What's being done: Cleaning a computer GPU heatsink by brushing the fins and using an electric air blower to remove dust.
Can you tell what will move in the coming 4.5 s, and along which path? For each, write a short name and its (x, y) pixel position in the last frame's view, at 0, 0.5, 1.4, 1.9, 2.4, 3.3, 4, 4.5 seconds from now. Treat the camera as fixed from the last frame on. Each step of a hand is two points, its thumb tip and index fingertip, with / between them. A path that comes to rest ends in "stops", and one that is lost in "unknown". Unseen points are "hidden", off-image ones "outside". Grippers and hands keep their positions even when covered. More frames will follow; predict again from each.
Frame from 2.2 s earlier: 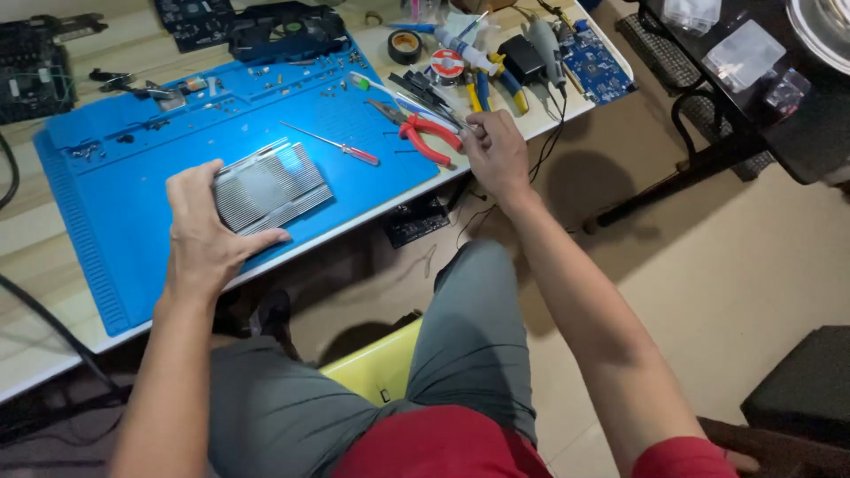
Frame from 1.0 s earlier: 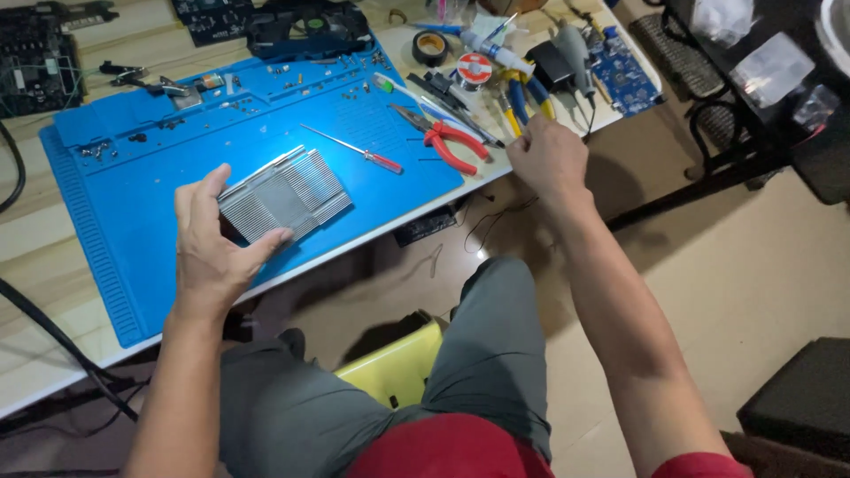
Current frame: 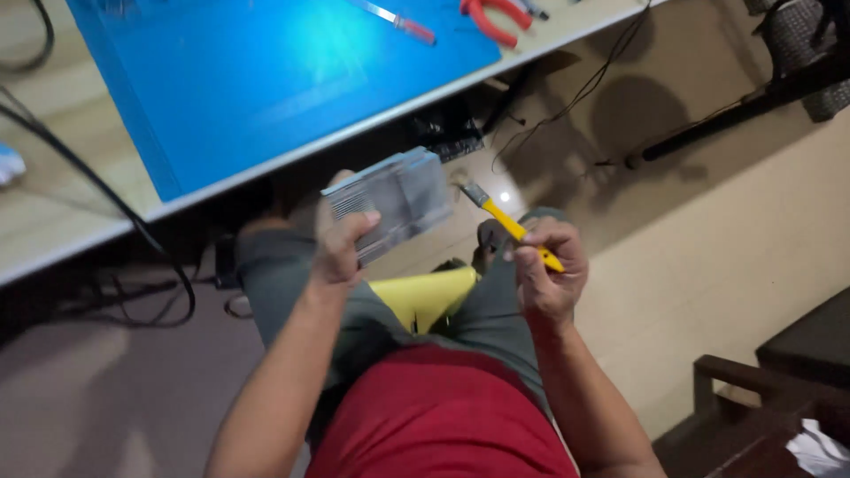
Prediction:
silver finned GPU heatsink: (390, 202) (403, 227) (411, 240) (406, 246) (409, 243) (407, 238) (403, 234) (401, 234)
small yellow-handled brush: (506, 223) (421, 253) (456, 247) (490, 227) (423, 261) (415, 261) (416, 274) (425, 272)
left hand: (380, 215)/(373, 195) (348, 191)/(408, 201) (368, 209)/(412, 212) (364, 215)/(403, 218) (374, 214)/(408, 215) (371, 209)/(410, 209) (366, 208)/(395, 207) (365, 212)/(387, 214)
right hand: (522, 245)/(532, 241) (423, 255)/(415, 250) (459, 245)/(454, 243) (497, 226)/(488, 227) (417, 266)/(414, 263) (417, 267)/(414, 266) (412, 281)/(409, 278) (422, 281)/(418, 275)

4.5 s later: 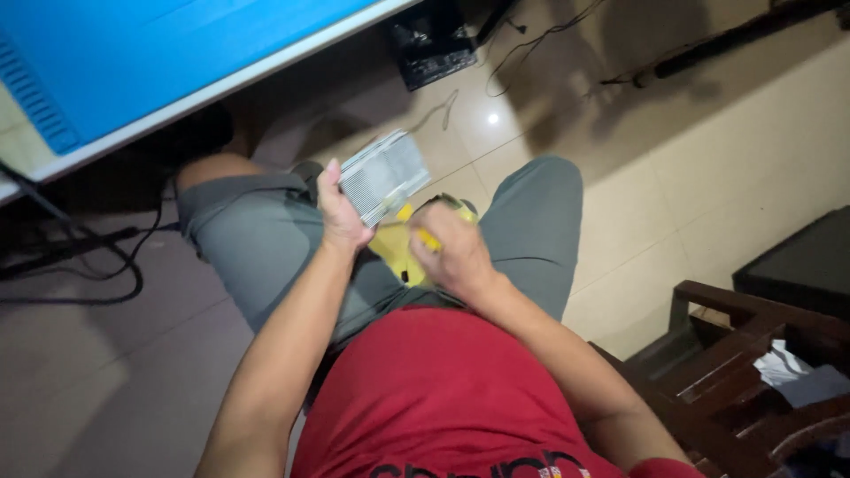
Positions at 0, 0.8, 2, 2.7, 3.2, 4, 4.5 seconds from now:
small yellow-handled brush: (416, 224) (406, 227) (451, 157) (428, 178) (471, 173) (440, 196) (419, 218)
left hand: (339, 150)/(366, 152) (333, 156)/(369, 148) (349, 156)/(390, 150) (342, 153)/(385, 148) (332, 145)/(382, 140) (348, 146)/(382, 144) (313, 145)/(353, 139)
right hand: (412, 233)/(407, 227) (401, 236)/(395, 233) (450, 165)/(442, 155) (427, 181)/(422, 177) (470, 175)/(464, 174) (431, 201)/(428, 199) (416, 217)/(404, 217)

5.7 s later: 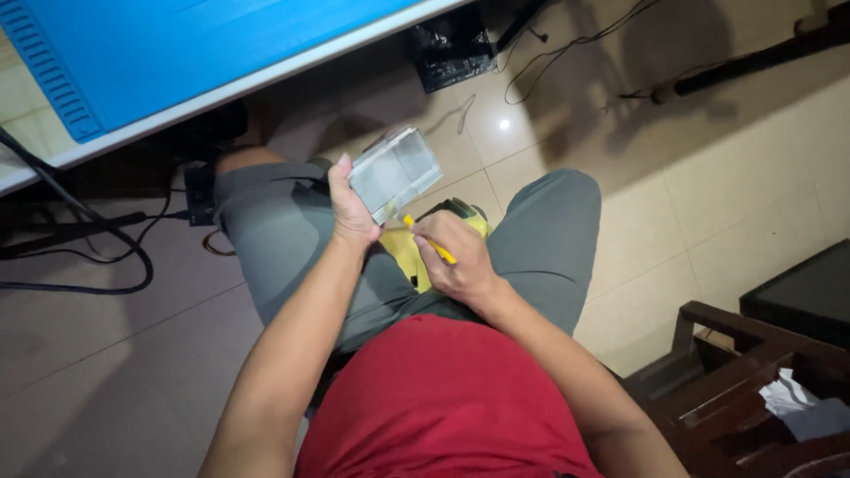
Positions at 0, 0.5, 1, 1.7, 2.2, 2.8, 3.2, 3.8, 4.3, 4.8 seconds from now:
silver finned GPU heatsink: (393, 174) (389, 176) (389, 180) (403, 189) (405, 191) (409, 197) (411, 197) (409, 194) (401, 189) (415, 200)
small yellow-handled brush: (421, 234) (409, 242) (421, 233) (423, 224) (463, 197) (473, 195) (464, 191) (486, 189) (476, 202) (471, 200)
left hand: (346, 149)/(379, 147) (337, 152)/(371, 148) (337, 153)/(371, 148) (361, 152)/(400, 145) (364, 155)/(406, 149) (373, 161)/(408, 150) (377, 164)/(410, 150) (371, 159)/(408, 146) (366, 151)/(398, 148) (360, 157)/(415, 157)
right hand: (415, 236)/(408, 234) (410, 256)/(405, 254) (421, 247)/(417, 244) (414, 231)/(407, 227) (459, 196)/(455, 189) (466, 201)/(456, 194) (477, 187)/(466, 184) (485, 192)/(475, 187) (476, 207)/(465, 200) (448, 206)/(459, 193)

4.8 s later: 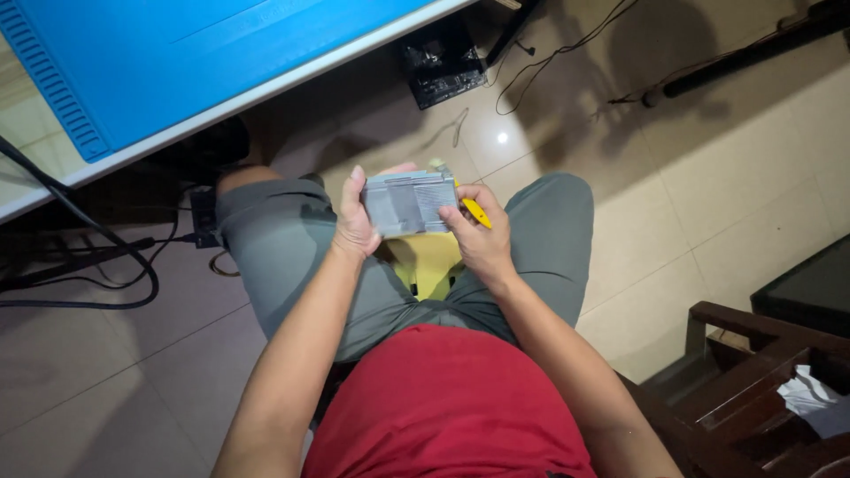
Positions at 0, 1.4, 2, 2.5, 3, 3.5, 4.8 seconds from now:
silver finned GPU heatsink: (410, 203) (387, 192) (390, 190) (384, 187) (382, 187) (379, 188) (381, 211)
small yellow-handled brush: (465, 200) (418, 229) (421, 225) (439, 218) (385, 257) (421, 248) (477, 275)
left hand: (356, 164)/(410, 162) (342, 161)/(405, 151) (341, 157)/(409, 146) (336, 156)/(399, 142) (335, 157)/(395, 143) (333, 156)/(395, 145) (303, 184)/(394, 163)
right hand: (443, 207)/(453, 194) (414, 230)/(411, 228) (412, 225)/(409, 222) (430, 213)/(429, 211) (379, 259)/(380, 259) (413, 249)/(410, 251) (440, 257)/(438, 246)

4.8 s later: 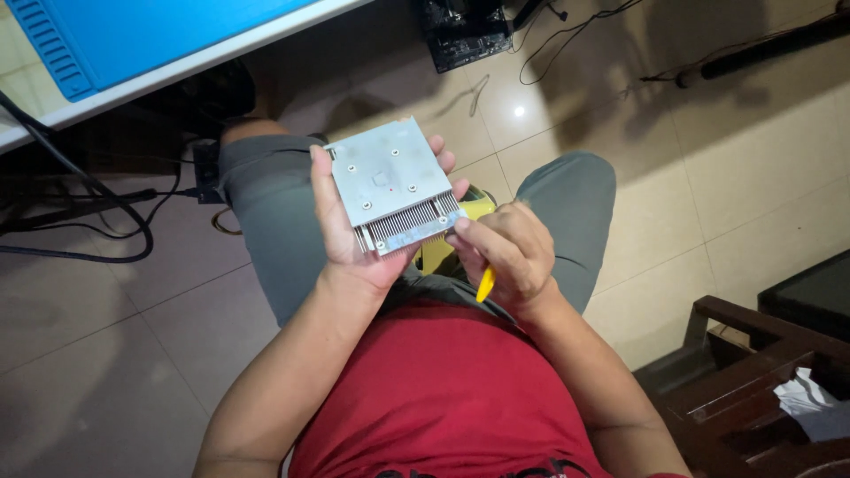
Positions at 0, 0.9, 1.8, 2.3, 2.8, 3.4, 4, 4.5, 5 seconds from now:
silver finned GPU heatsink: (393, 183) (389, 187) (355, 148) (359, 151) (363, 160) (368, 180) (392, 211) (393, 210) (366, 172)
small yellow-handled brush: (494, 262) (501, 283) (511, 193) (409, 194) (489, 169) (478, 228) (499, 240) (497, 240) (510, 192)
left hand: (310, 148)/(411, 130) (293, 148)/(408, 100) (285, 129)/(359, 97) (295, 126)/(362, 104) (310, 143)/(367, 114) (293, 159)/(382, 124) (318, 186)/(404, 172) (319, 186)/(406, 172) (284, 143)/(388, 108)
right hand: (455, 239)/(454, 227) (460, 252)/(476, 258) (505, 187)/(500, 187) (400, 194)/(395, 195) (478, 168)/(471, 162) (446, 225)/(450, 210) (451, 232)/(468, 214) (453, 229)/(461, 205) (547, 183)/(512, 178)

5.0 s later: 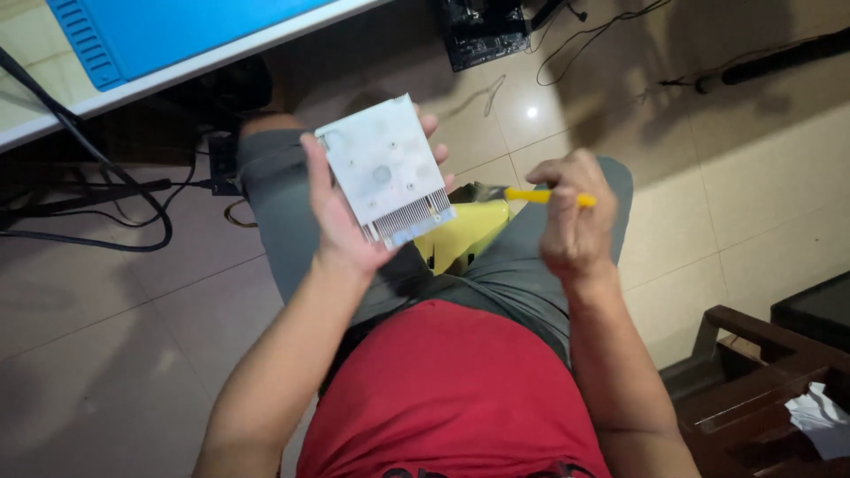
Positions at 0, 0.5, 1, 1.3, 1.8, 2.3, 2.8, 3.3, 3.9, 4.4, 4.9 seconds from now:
silver finned GPU heatsink: (384, 170) (392, 133) (389, 133) (389, 134) (391, 139) (393, 140) (395, 142) (399, 145) stops
small yellow-handled brush: (529, 195) (448, 197) (434, 188) (453, 189) (468, 175) (464, 182) (457, 184) (481, 182) (479, 175) (484, 189) (450, 201)
left hand: (304, 139)/(409, 107) (330, 105)/(399, 88) (330, 104)/(400, 88) (331, 106)/(399, 89) (330, 114)/(393, 95) (333, 110)/(403, 96) (336, 110)/(410, 98) (341, 113)/(412, 105) (339, 115)/(414, 112) (347, 110)/(413, 109) (348, 112)/(421, 110)
right hand: (568, 188)/(530, 182) (443, 203)/(439, 199) (429, 191)/(422, 187) (449, 192)/(437, 186) (464, 180)/(456, 175) (460, 184)/(451, 179) (460, 185)/(448, 183) (476, 186)/(471, 179) (479, 176)/(471, 173) (478, 187)/(472, 186) (447, 206)/(442, 201)

